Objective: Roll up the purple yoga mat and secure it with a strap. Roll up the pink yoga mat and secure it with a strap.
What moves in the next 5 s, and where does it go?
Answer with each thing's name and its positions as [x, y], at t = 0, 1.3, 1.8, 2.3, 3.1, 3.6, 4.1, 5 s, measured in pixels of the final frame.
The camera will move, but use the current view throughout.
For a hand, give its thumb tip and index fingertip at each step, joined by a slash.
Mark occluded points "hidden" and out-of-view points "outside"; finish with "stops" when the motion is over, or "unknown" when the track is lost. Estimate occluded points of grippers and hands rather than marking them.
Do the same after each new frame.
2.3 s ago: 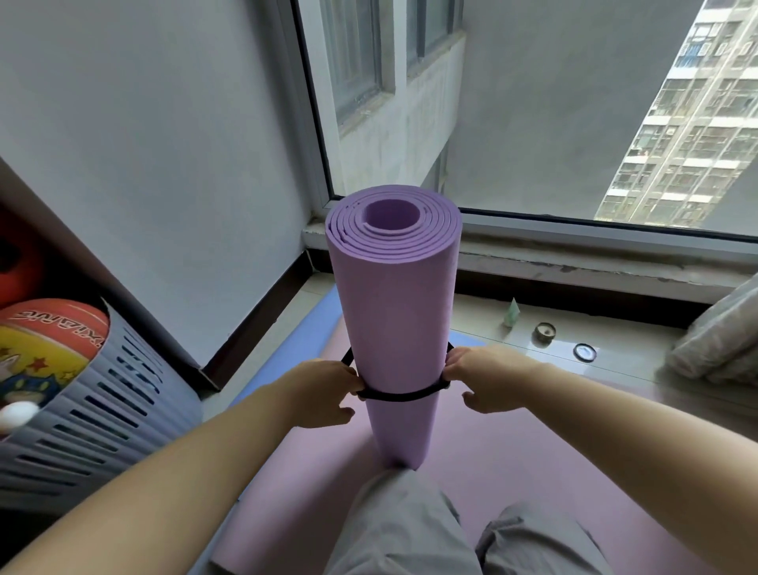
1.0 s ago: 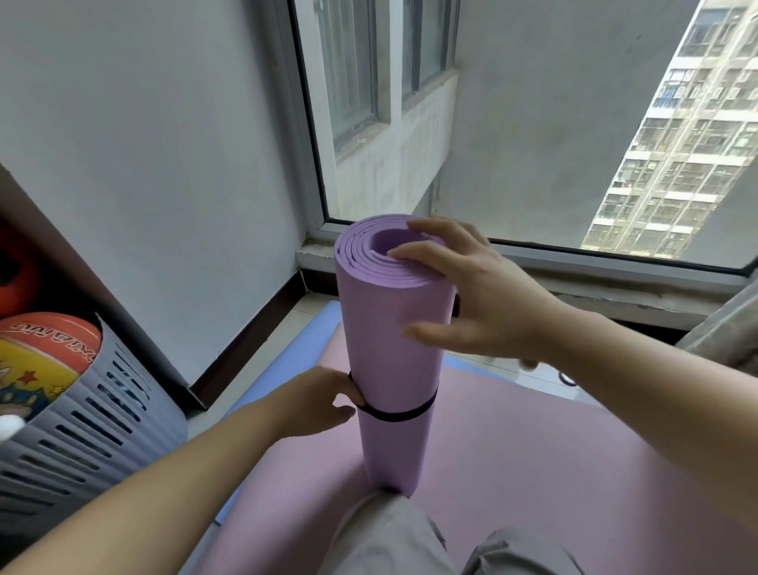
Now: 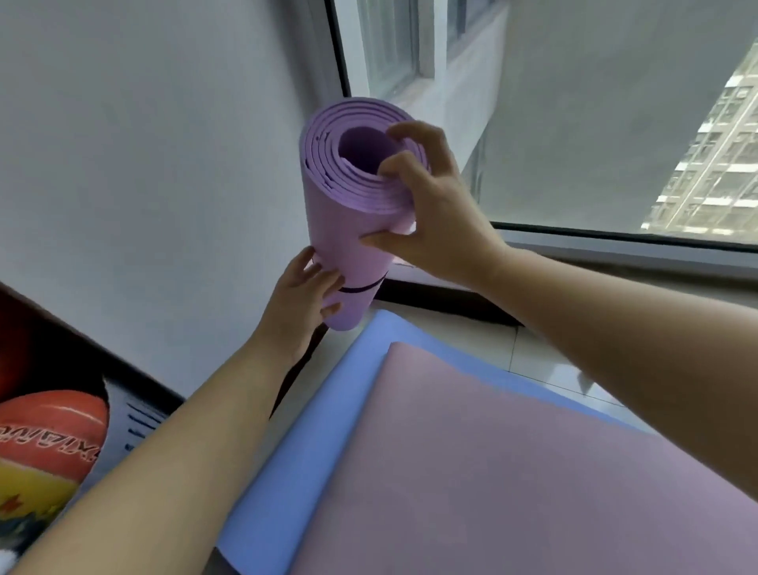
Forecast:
purple yoga mat: [355, 225] [306, 174] [315, 182] [304, 259] stops
black elastic strap: [361, 288] [332, 225] [327, 227] [320, 224] stops
pink yoga mat: [497, 480] [497, 480] [497, 480] [497, 480] outside outside [551, 572] outside
left hand: [338, 273]/[336, 245] [322, 194]/[290, 183] [329, 212]/[293, 201] [387, 409]/[391, 394] outside outside outside outside
right hand: [367, 243]/[379, 184] [318, 158]/[297, 88] [351, 223]/[333, 175] [486, 425]/[464, 399] outside/[282, 568] outside outside outside

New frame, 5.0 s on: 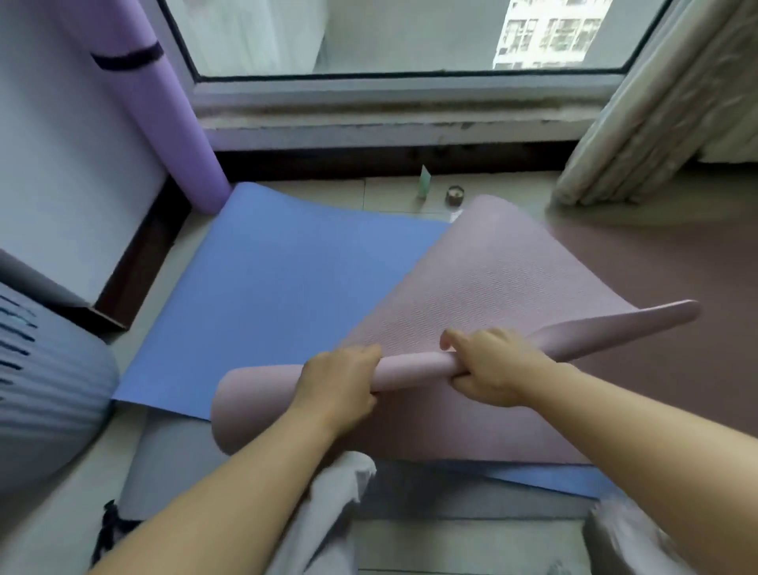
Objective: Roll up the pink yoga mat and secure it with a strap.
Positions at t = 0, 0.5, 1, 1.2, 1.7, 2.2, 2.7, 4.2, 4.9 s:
pink yoga mat: [486, 314] outside hidden outside hidden hidden outside outside outside
left hand: [367, 381]/[372, 362] [29, 311]/[77, 275] outside outside outside unknown
right hand: [449, 369]/[442, 340] outside unknown

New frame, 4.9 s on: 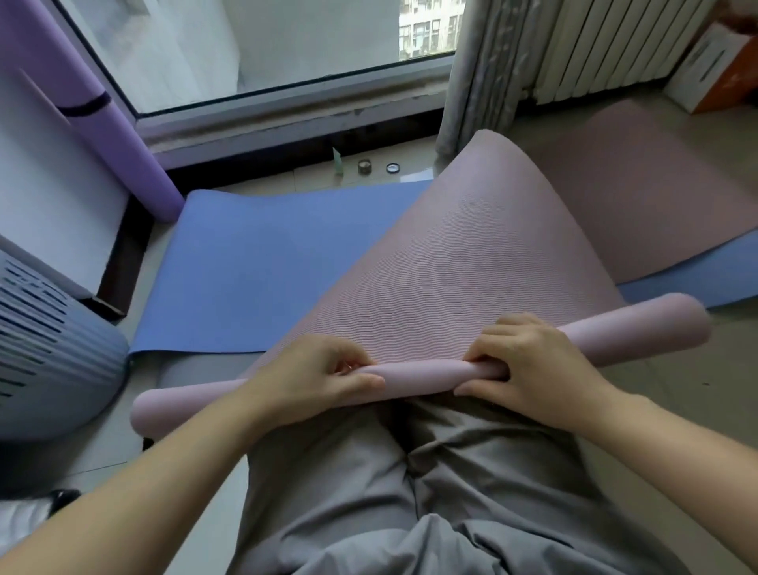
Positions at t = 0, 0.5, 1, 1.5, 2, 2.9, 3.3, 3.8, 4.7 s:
pink yoga mat: [450, 302] [445, 288] [453, 284] [437, 280] [478, 234] [487, 297] [482, 291] [474, 280] [473, 313]
left hand: [387, 377]/[377, 382] [377, 369]/[369, 355] [386, 333]/[382, 343] [392, 350]/[385, 324] [397, 306]/[390, 306] [432, 416]/[426, 361] [416, 397]/[422, 352] [384, 362]/[401, 322] [360, 425]/[391, 379]
right hand: [456, 389]/[468, 365] [455, 345]/[462, 351] [463, 370]/[487, 343] [456, 346]/[443, 301] [452, 322]/[459, 272] [449, 399]/[466, 372] [479, 396]/[454, 343] [497, 373]/[459, 329] [505, 428]/[470, 392]

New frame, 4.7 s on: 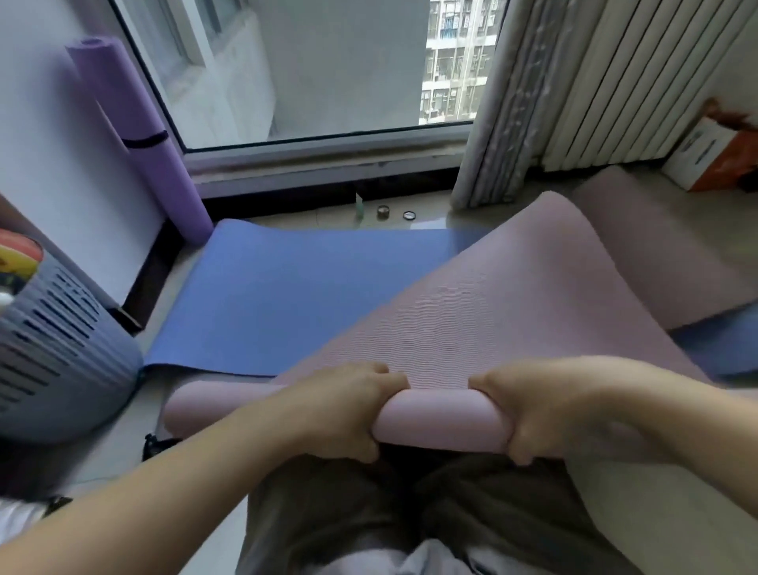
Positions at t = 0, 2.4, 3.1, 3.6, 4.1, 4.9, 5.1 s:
pink yoga mat: [486, 350] [498, 359] [491, 337] [481, 316] [473, 371] [457, 347] [456, 345]
left hand: [378, 444]/[408, 403] [395, 458]/[404, 424] [404, 422]/[436, 355] [402, 392]/[434, 348] [402, 492]/[432, 415] [402, 445]/[427, 369] [399, 433]/[421, 368]
right hand: [511, 456]/[480, 422] [475, 496]/[458, 404] [462, 444]/[448, 367] [452, 397]/[449, 328] [465, 506]/[437, 425] [466, 442]/[438, 364] [457, 428]/[441, 357]

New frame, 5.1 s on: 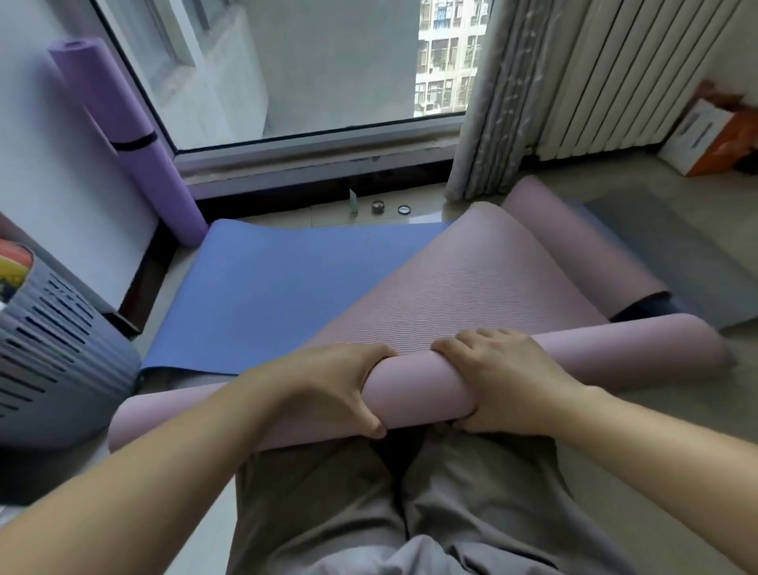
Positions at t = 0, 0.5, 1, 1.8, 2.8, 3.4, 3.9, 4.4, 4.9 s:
pink yoga mat: [444, 338] [434, 361] [437, 359] [424, 345] [417, 338] [431, 381] [419, 355] [410, 345] [422, 387]
left hand: [387, 427]/[409, 362] [383, 454]/[407, 402] [389, 447]/[417, 368] [383, 418]/[402, 335] [370, 411]/[387, 327] [373, 456]/[403, 399] [392, 425]/[393, 337] [379, 406]/[390, 311] [374, 454]/[397, 382]
right hand: [447, 421]/[430, 350] [471, 471]/[439, 391] [450, 480]/[413, 386] [433, 425]/[398, 358] [430, 419]/[406, 331] [443, 464]/[413, 363] [433, 418]/[405, 350] [442, 399]/[411, 315] [452, 488]/[411, 363]

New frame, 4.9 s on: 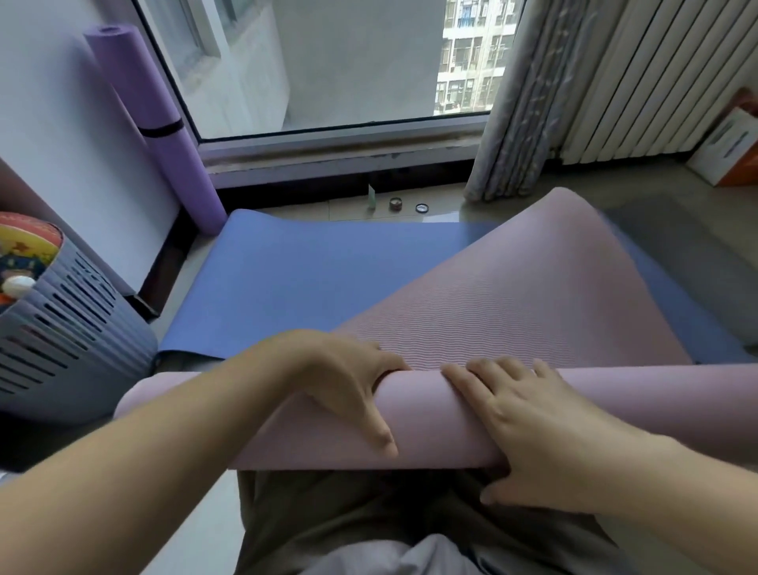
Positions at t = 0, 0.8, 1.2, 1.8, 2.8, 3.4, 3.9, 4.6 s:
pink yoga mat: [444, 385] [437, 348] [440, 393] [430, 363] [437, 366] [434, 285] [443, 384] [454, 360]
left hand: [394, 449]/[417, 379] [402, 404]/[406, 331] [402, 454]/[408, 400] [392, 434]/[397, 333] [411, 357]/[410, 307] [379, 327]/[400, 245] [391, 452]/[416, 348] [396, 392]/[439, 319]
right hand: [471, 488]/[434, 360] [454, 402]/[432, 321] [466, 468]/[427, 357] [450, 428]/[421, 321] [452, 425]/[429, 326] [452, 334]/[446, 246] [462, 459]/[437, 355] [461, 402]/[434, 322]

